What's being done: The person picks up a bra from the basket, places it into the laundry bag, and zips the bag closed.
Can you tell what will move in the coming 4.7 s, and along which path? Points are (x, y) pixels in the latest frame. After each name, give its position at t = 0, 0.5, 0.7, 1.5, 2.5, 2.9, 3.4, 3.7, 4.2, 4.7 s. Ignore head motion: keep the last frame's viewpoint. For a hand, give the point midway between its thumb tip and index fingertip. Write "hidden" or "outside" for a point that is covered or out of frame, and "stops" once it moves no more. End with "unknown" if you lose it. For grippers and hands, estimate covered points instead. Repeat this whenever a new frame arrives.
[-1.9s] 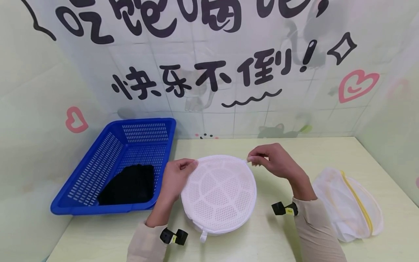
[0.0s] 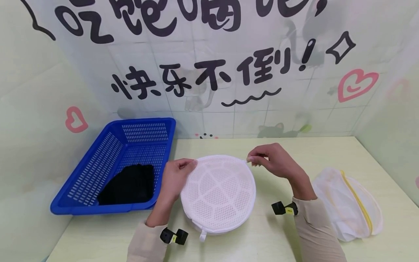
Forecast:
left hand: (191, 162) (190, 161) (190, 161) (189, 161) (189, 161) (189, 161) (187, 160) (190, 161) (195, 162) (199, 166)

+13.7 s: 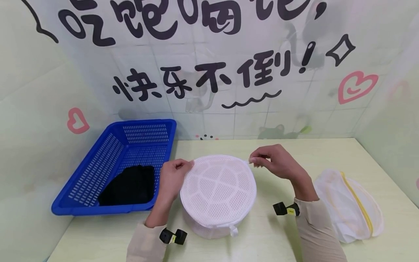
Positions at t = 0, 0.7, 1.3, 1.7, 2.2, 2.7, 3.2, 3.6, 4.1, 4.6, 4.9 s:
round white mesh laundry bag: (218, 195) (217, 193) (225, 193) (224, 194) (225, 200) (223, 205) stops
left hand: (187, 164) (184, 163) (194, 161) (195, 162) (197, 165) (199, 169) (196, 169) stops
right hand: (246, 162) (247, 163) (247, 159) (244, 158) (236, 161) (232, 163) (235, 162) (237, 162) stops

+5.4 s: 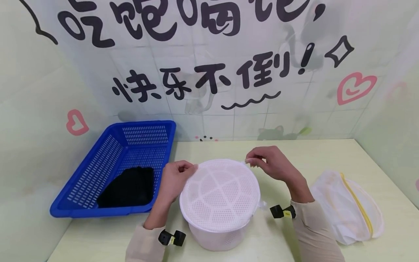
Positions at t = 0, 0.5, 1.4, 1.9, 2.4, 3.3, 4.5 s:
round white mesh laundry bag: (220, 202) (220, 202) (219, 201) (218, 199) (217, 198) (216, 193) (222, 203)
left hand: (191, 167) (191, 167) (188, 167) (186, 166) (185, 165) (181, 163) (195, 167)

